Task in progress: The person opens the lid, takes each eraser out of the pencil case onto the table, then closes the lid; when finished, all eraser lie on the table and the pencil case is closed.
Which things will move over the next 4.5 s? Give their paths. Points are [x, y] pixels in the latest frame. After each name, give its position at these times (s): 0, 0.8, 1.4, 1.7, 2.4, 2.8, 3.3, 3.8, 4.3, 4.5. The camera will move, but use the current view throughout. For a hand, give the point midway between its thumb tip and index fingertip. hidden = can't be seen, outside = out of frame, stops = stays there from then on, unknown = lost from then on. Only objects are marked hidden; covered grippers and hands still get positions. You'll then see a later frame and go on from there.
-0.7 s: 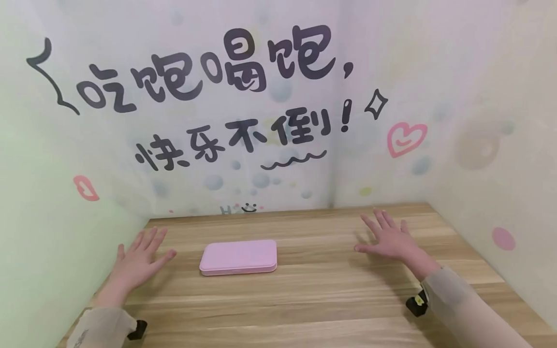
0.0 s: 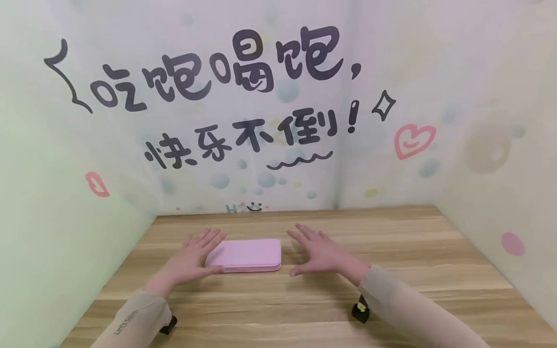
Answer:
left hand: [224, 250] [232, 254] [235, 255] [235, 256] [235, 256] [235, 255] [216, 241] [216, 240] [221, 242] [221, 243]
right hand: [288, 250] [252, 257] [250, 257] [250, 256] [249, 256] [249, 249] [259, 237] [268, 218] [273, 221] [275, 224]

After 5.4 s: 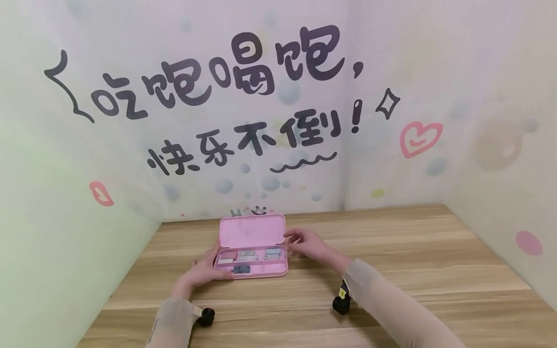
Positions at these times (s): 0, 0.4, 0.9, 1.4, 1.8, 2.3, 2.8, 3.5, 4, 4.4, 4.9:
light blue eraser: [273, 251] [273, 251] [273, 251] [273, 251] [273, 251] [272, 251] [273, 251] [280, 242] [291, 242] [303, 235] [304, 233]
right hand: [284, 241] [277, 245] [274, 250] [273, 251] [272, 253] [272, 252] [271, 251] [279, 241] [289, 241] [300, 236] [302, 234]

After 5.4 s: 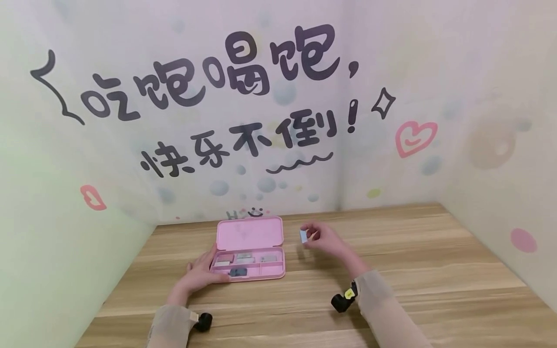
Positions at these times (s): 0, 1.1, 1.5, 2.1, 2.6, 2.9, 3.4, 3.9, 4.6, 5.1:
light blue eraser: [304, 236] [302, 246] [302, 247] stops
right hand: [301, 238] [299, 248] [299, 249] [293, 242] [275, 247] [269, 252] [268, 254] [267, 257] [267, 258] [267, 253]

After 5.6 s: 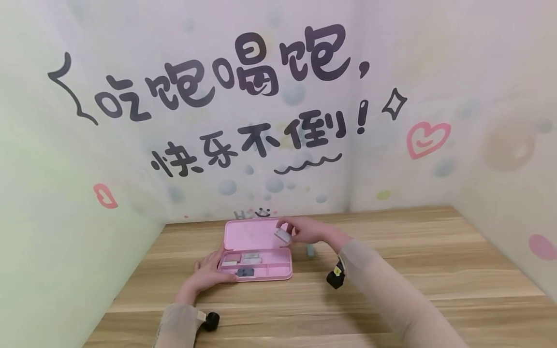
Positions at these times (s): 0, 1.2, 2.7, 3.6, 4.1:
pale lavender eraser: [283, 236] [319, 236] [324, 248] stops
right hand: [282, 235] [319, 238] [325, 248] stops

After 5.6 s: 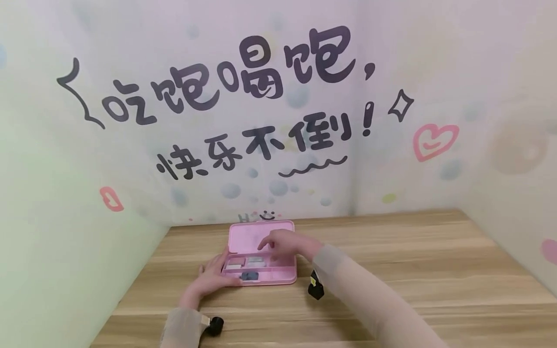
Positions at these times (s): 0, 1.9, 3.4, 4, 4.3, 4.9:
pale gray-green eraser: [255, 259] [256, 258] [276, 250] [294, 249] [308, 248] [333, 246]
right hand: [264, 254] [253, 257] [276, 250] [294, 248] [306, 249] [331, 247]

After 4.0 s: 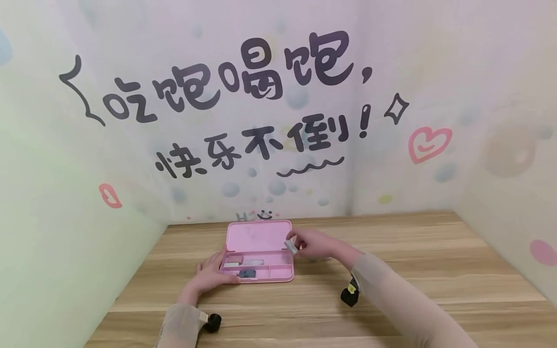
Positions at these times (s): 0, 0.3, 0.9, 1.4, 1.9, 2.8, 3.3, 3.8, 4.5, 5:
pale gray-green eraser: [292, 247] [305, 246] [329, 244] [339, 244] [340, 247] [340, 251] stops
right hand: [291, 246] [303, 247] [328, 245] [338, 246] [340, 248] [339, 250] [338, 251] [336, 248] [296, 248] [269, 250]

